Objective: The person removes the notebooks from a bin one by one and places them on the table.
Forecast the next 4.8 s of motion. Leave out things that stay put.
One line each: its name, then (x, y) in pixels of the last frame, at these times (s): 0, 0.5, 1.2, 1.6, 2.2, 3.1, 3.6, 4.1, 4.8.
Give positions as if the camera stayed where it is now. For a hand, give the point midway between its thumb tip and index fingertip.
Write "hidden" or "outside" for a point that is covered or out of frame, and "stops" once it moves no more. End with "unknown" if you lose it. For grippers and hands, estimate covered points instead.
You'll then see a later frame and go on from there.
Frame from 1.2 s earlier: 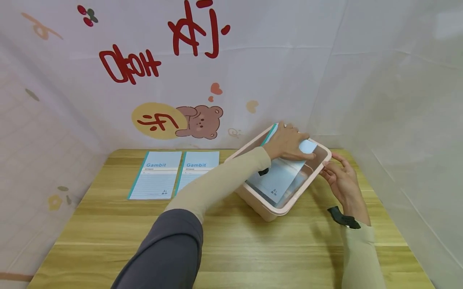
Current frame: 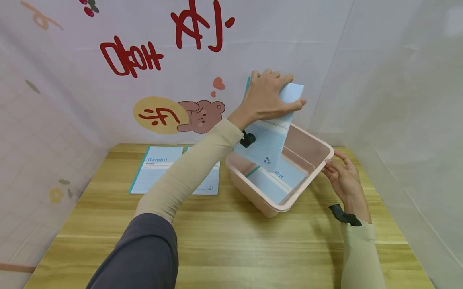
light blue Gambit notebook: (269, 127) (232, 131) (189, 147) (168, 166) (146, 196) (140, 226) (140, 230) (139, 232) (135, 231)
left hand: (298, 93) (254, 92) (207, 112) (180, 132) (164, 161) (164, 195) (163, 200) (162, 193) (192, 161)

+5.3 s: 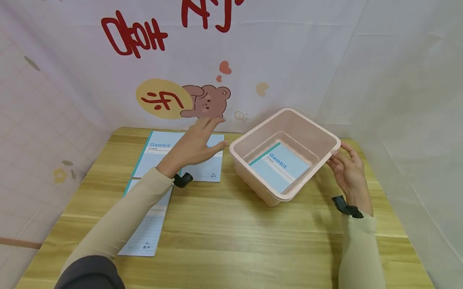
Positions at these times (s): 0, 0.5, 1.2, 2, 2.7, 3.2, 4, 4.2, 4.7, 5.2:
light blue Gambit notebook: (279, 167) (279, 167) (279, 167) (279, 167) (279, 167) (281, 172) (281, 170) (282, 169) (284, 166) (284, 157)
left hand: (227, 132) (256, 122) (302, 117) (316, 139) (312, 155) (306, 167) (306, 160) (306, 160) (310, 156) (316, 138)

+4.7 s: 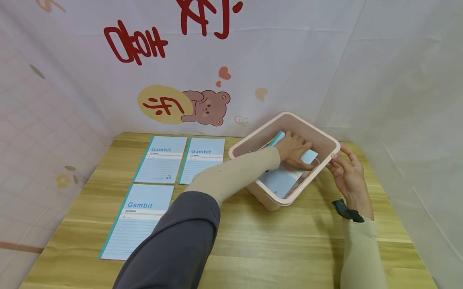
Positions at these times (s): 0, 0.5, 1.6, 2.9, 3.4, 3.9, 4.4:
light blue Gambit notebook: (283, 169) (282, 161) (269, 124) (194, 169) (190, 203) (191, 223) (190, 226)
left hand: (310, 159) (315, 141) (303, 92) (214, 138) (212, 170) (217, 193) (214, 195)

